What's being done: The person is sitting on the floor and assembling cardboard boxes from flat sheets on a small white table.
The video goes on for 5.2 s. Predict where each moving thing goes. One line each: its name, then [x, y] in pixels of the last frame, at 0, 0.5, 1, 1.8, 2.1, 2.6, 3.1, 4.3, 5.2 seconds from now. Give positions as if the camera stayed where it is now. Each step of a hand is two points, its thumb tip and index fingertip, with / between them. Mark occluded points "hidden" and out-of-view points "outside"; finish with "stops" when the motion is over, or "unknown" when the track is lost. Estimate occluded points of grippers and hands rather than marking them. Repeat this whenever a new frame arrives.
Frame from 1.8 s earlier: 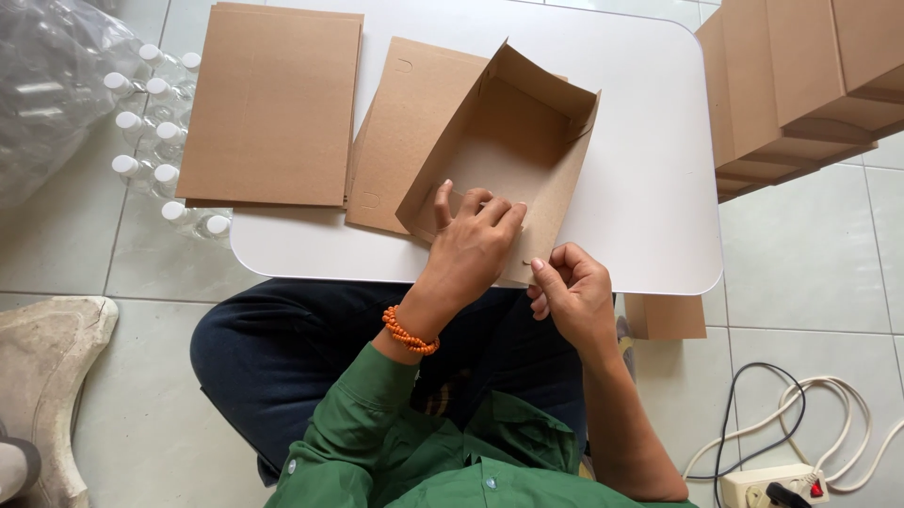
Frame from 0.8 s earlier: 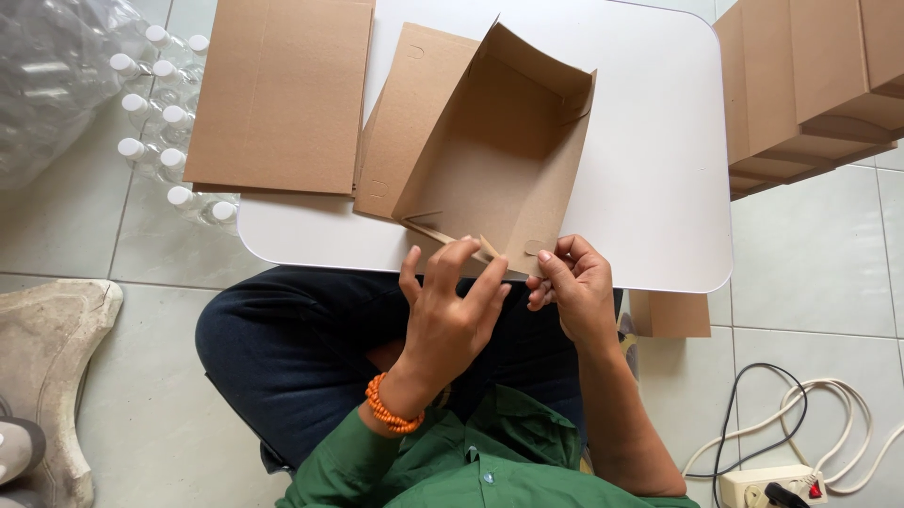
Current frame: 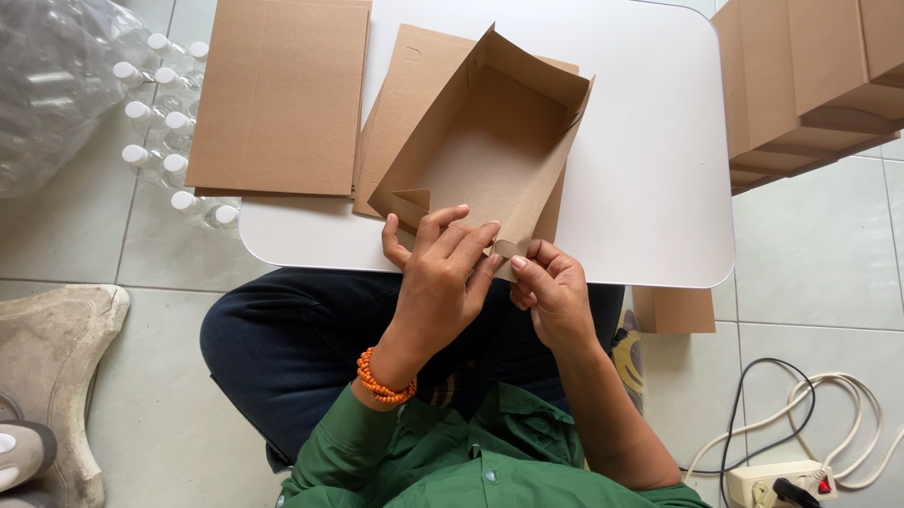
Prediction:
left hand: [498, 253]/[500, 226] [491, 261]/[498, 235] [492, 265]/[502, 240] [491, 267]/[502, 242] [490, 262]/[499, 242] [490, 263]/[500, 244] [489, 263]/[502, 239] [440, 256]/[427, 222] [457, 264]/[434, 230]
right hand: [516, 258]/[511, 256] [514, 260]/[509, 260] [508, 261]/[502, 260] [500, 254]/[498, 262] [512, 253]/[512, 265] [504, 248]/[499, 258] [506, 246]/[500, 255] [465, 248]/[486, 257] [477, 253]/[478, 257]

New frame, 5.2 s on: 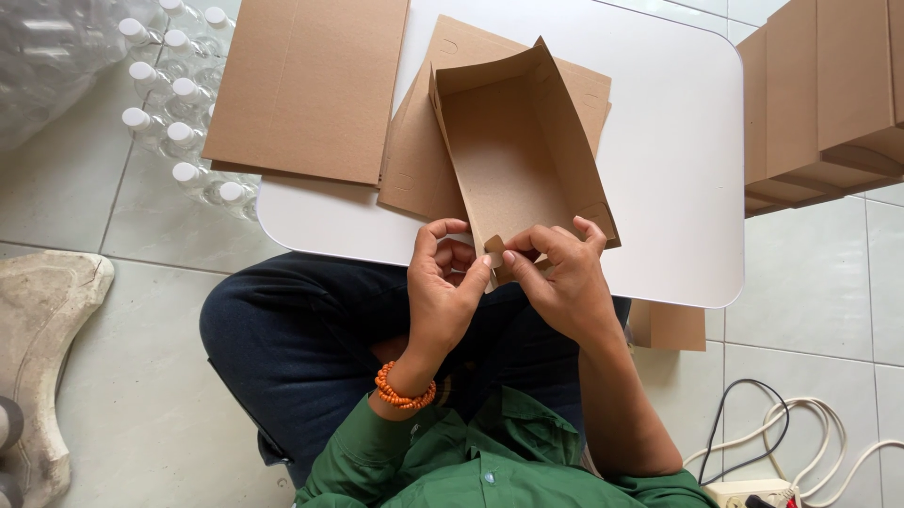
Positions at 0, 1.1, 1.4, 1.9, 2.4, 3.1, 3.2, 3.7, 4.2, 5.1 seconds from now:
open brown cardboard tray box: [518, 158] [521, 154] [526, 153] [526, 153] [521, 155] [536, 153] [534, 152] [534, 153] [534, 153] [542, 151]
left hand: [484, 261]/[464, 225] [494, 264]/[460, 225] [497, 263]/[469, 233] [485, 266]/[461, 230] [493, 265]/[467, 225] [495, 267]/[463, 236] [495, 268]/[468, 240] [488, 270]/[460, 244] [490, 270]/[461, 229] [499, 267]/[479, 240]

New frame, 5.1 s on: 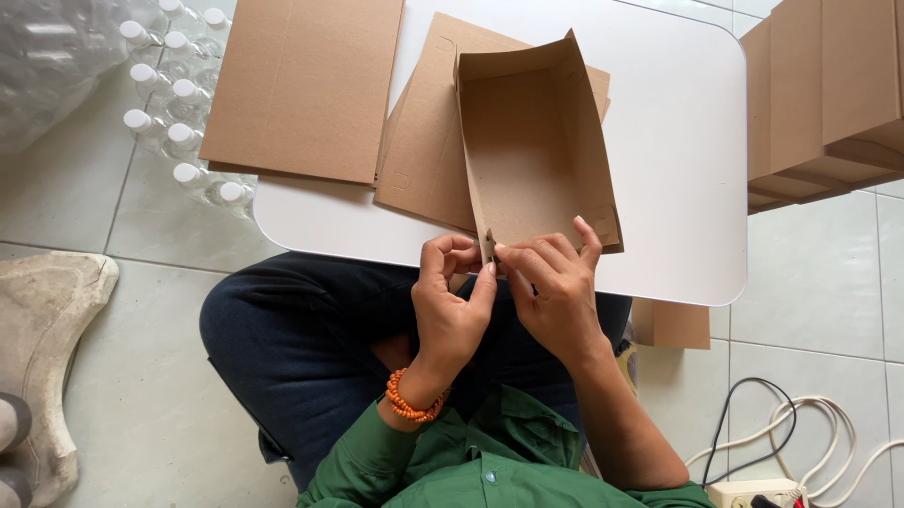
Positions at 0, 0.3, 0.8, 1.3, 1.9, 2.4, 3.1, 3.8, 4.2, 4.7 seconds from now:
left hand: [495, 267]/[475, 241] [497, 268]/[477, 243] [495, 270]/[475, 246] [518, 278]/[496, 248] [511, 256]/[531, 248] [506, 292]/[521, 275] [539, 286]/[530, 280] [517, 309]/[530, 256] [522, 305]/[523, 280] [529, 251]/[529, 253]
right hand: [504, 262]/[495, 251] [502, 270]/[504, 246] [511, 262]/[514, 263] [528, 248]/[529, 255] [531, 254]/[543, 269] [538, 260]/[550, 271] [534, 262]/[547, 279] [531, 264]/[544, 277] [532, 269]/[543, 282] [542, 281]/[564, 254]

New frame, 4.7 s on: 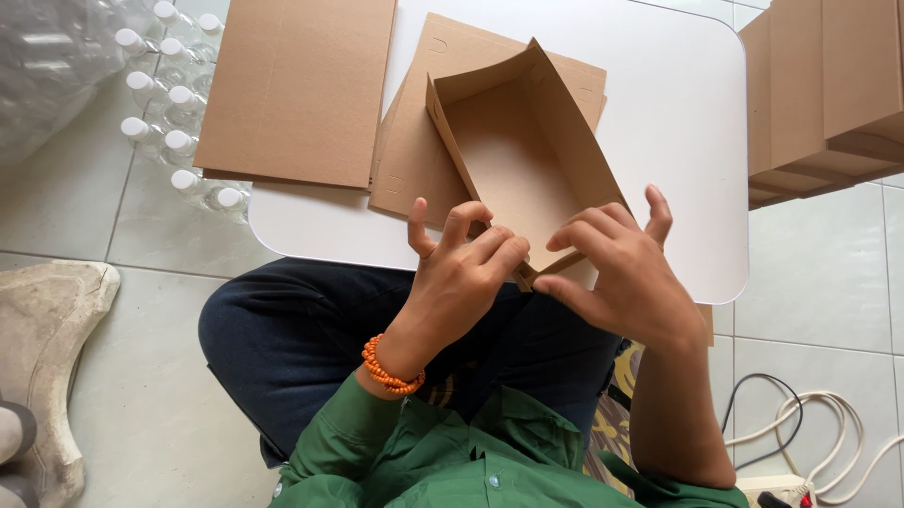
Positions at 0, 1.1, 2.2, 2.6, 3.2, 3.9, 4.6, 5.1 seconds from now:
open brown cardboard tray box: [525, 158] [530, 148] [517, 154] [514, 156] [512, 155] [494, 171] [519, 144] [545, 141]
left hand: [522, 249]/[522, 252] [548, 245]/[547, 244] [530, 276]/[544, 264] [528, 276]/[537, 267] [526, 258]/[532, 268] [552, 259]/[545, 259] [463, 251]/[461, 195] [498, 254]/[463, 196]
right hand: [536, 279]/[558, 252] [549, 260]/[560, 250] [557, 250]/[566, 260] [551, 249]/[559, 258] [653, 202]/[658, 187] [628, 218]/[606, 179] [569, 237]/[564, 243] [606, 228]/[601, 236]

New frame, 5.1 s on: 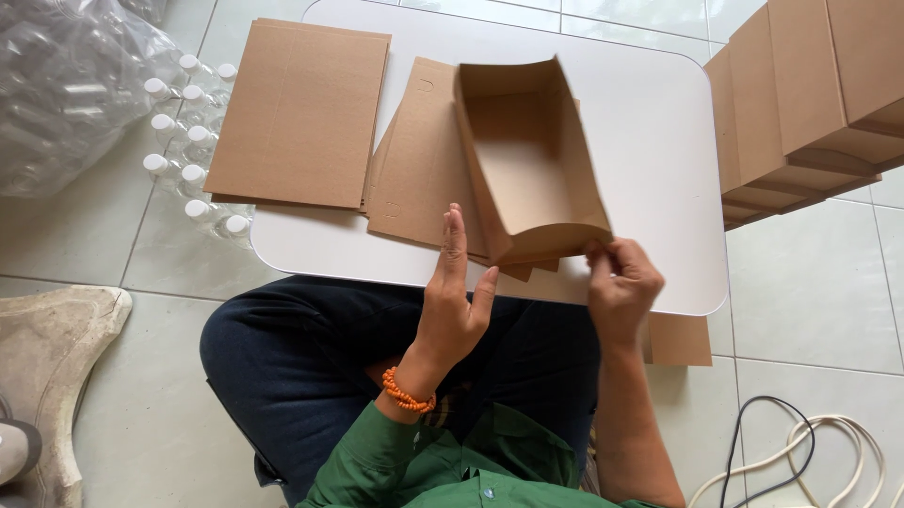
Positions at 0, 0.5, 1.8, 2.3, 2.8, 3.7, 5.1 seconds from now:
open brown cardboard tray box: [530, 161] [674, 150] [665, 156] stops
flat folded brown cardboard sleeve: [301, 113] [301, 113] [300, 123] [440, 220] [493, 250] [470, 291] [487, 314]
left hand: [490, 265]/[456, 211] [478, 282]/[467, 233] [345, 200]/[326, 180] [499, 321]/[495, 288] [415, 273]/[370, 210] [442, 248]/[410, 189] [468, 293]/[427, 315]
right hand: [596, 243]/[590, 250] [711, 248]/[702, 249] [736, 276]/[762, 261] [553, 269]/[502, 231] [555, 290]/[551, 280] [537, 325]/[529, 306] [530, 344]/[520, 277]

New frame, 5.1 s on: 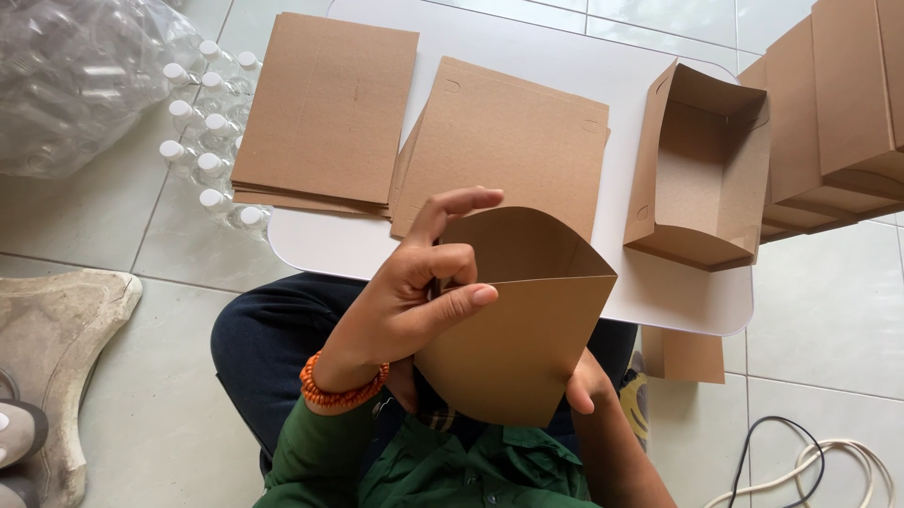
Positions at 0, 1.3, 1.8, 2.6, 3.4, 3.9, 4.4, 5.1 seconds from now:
flat folded brown cardboard sleeve: [508, 322] [515, 312] [458, 232] [559, 214] [486, 198] [469, 274] [560, 180] [502, 234]
left hand: [494, 302]/[450, 322] [480, 330]/[478, 344] [436, 259]/[435, 260] [485, 288]/[483, 293] [441, 292]/[433, 286] [406, 204]/[412, 225] [474, 274]/[468, 291] [477, 335]/[478, 364]
right hand: [547, 352]/[536, 283] [564, 280]/[592, 265] [512, 298]/[542, 263] [554, 280]/[589, 263] [510, 284]/[538, 254] [500, 349]/[520, 319] [558, 277]/[591, 252] [558, 244]/[566, 255]

